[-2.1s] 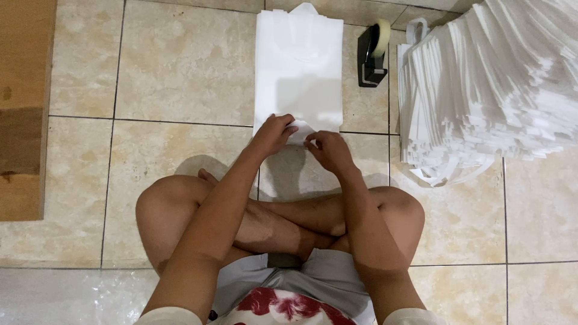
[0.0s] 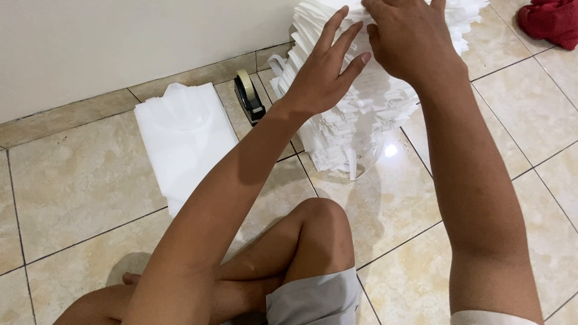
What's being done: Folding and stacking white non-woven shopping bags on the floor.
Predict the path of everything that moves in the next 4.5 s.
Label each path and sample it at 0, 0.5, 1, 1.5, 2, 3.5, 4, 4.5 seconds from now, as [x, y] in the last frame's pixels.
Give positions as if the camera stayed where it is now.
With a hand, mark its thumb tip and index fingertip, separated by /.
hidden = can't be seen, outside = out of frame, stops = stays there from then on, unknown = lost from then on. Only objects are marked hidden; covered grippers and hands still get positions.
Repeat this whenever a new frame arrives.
bunch of white non-woven bags: [375, 11] [349, 7] [314, 86] [219, 185] [185, 181] [186, 155] [184, 149] [184, 147]
left hand: [368, 53]/[359, 22] [344, 52]/[330, 16] [189, 76]/[193, 62] [166, 182]/[175, 170] [132, 169]/[135, 163] [168, 187]/[148, 168] [185, 203]/[156, 165] [187, 206]/[161, 166]
right hand: [380, 20]/[368, 12] [397, 9]/[384, 6] [361, 1]/[373, 17] [226, 76]/[221, 78] [219, 185]/[224, 167] [226, 213]/[220, 166] [222, 195]/[225, 157] [225, 188]/[228, 155]

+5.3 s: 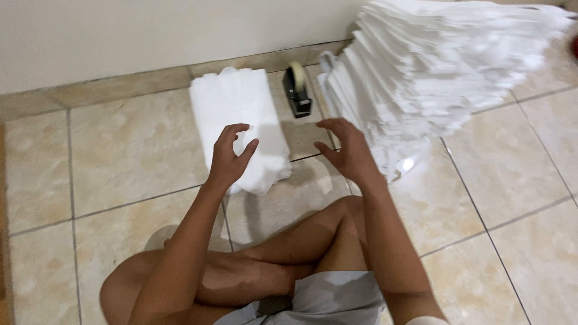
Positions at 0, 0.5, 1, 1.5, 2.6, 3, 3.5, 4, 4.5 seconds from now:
bunch of white non-woven bags: [461, 16] [461, 16] [466, 18] [468, 13] [266, 109] [246, 140] [217, 130] [236, 138] [243, 138]
left hand: [257, 139]/[249, 126] [411, 64]/[419, 52] [438, 36]/[444, 26] [432, 19]/[437, 18] [179, 51]/[151, 25] [248, 143]/[243, 121] [180, 145]/[187, 138] [188, 140]/[184, 129] [218, 162]/[209, 147]
right hand: [318, 142]/[317, 123] [470, 59]/[475, 45] [474, 58]/[486, 39] [483, 57]/[500, 39] [309, 114]/[312, 119] [247, 146]/[240, 127] [268, 141]/[267, 130] [278, 159]/[277, 150] [278, 148]/[289, 138]

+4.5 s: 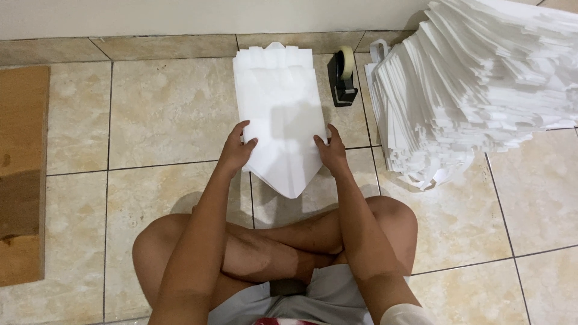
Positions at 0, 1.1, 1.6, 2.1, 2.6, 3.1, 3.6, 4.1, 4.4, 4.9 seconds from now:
bunch of white non-woven bags: [282, 119] [280, 110] [281, 109] [284, 104] stops
bunch of white non-woven bags: hidden hidden hidden hidden hidden hidden hidden hidden [424, 68] [318, 93]
left hand: [256, 139]/[248, 123] [271, 164]/[270, 139] [272, 170]/[270, 139] [276, 162]/[278, 135] [338, 119]/[340, 111] [528, 63]/[546, 43] [542, 49]/[556, 14] [513, 6]/[501, 8] [414, 4]/[403, 19] [333, 112]/[332, 103]
right hand: [316, 135]/[329, 126] [309, 151]/[314, 135] [303, 156]/[313, 132] [310, 149]/[320, 127] [372, 126]/[372, 116] outside unknown

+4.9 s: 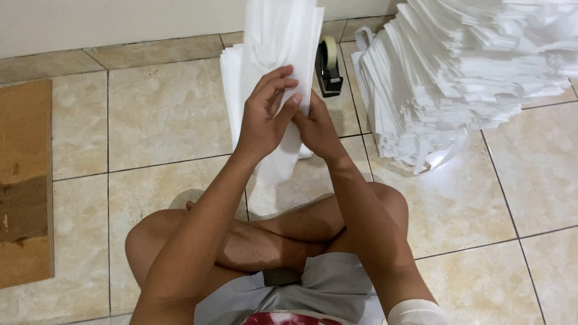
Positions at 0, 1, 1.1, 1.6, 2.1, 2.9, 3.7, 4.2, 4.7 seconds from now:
bunch of white non-woven bags: [282, 77] [263, 134] [264, 132] [266, 110] [266, 108] [266, 103] stops
left hand: [295, 93]/[295, 85] [224, 130]/[227, 122] [224, 126]/[226, 118] [242, 135]/[226, 116] [237, 138]/[231, 119] [239, 131]/[235, 113] [238, 129]/[227, 116] [238, 129]/[228, 117] [235, 118]/[224, 111]
right hand: [287, 104]/[283, 88] [296, 147]/[310, 123] [298, 152]/[310, 127] [301, 135]/[314, 115] [310, 141]/[315, 125] [307, 136]/[311, 125] [301, 129]/[312, 117] [301, 125]/[311, 115] [297, 120]/[303, 112]

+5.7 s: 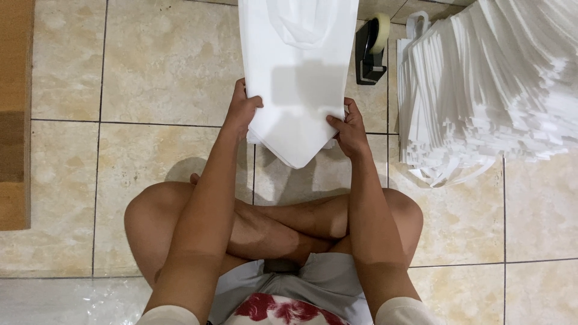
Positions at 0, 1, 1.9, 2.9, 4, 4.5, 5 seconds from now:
bunch of white non-woven bags: [297, 72] [304, 94] [310, 128] [309, 110] [306, 107] [309, 108] [311, 108]
left hand: [263, 103]/[256, 81] [272, 104]/[267, 83] [265, 124]/[266, 113] [276, 122]/[274, 102] [278, 115]/[278, 104] stops
right hand: [329, 116]/[336, 102] [327, 130]/[336, 102] [339, 138]/[361, 98] [336, 138]/[385, 92] [340, 129]/[354, 112] [335, 124]/[353, 111] [362, 114]/[359, 111]

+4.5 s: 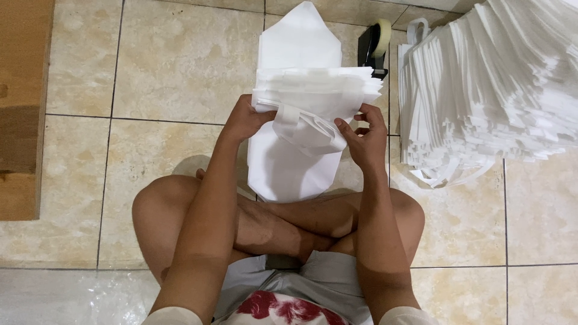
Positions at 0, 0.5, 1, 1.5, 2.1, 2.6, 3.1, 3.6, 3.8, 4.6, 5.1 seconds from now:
bunch of white non-woven bags: [312, 104] [314, 103] [316, 104] [312, 103] [318, 106] [323, 111] [320, 111] [321, 113] [323, 114] [325, 114] [317, 107]
left hand: [282, 112]/[283, 103] [283, 112]/[284, 103] [283, 115]/[284, 103] [281, 112]/[280, 102] [286, 118]/[286, 105] [289, 122]/[291, 106] [287, 119]/[289, 106] [288, 123]/[290, 108] [288, 124]/[291, 108] [290, 121]/[292, 109] [284, 114]/[284, 104]
right hand: [337, 120]/[354, 107] [363, 108]/[360, 106] [380, 116]/[387, 89] [335, 160]/[330, 155] [395, 116]/[395, 121] [384, 106]/[367, 118] [355, 130]/[364, 128] [340, 134]/[371, 112] [340, 136]/[350, 121] [387, 123]/[375, 110] [324, 146]/[315, 145]

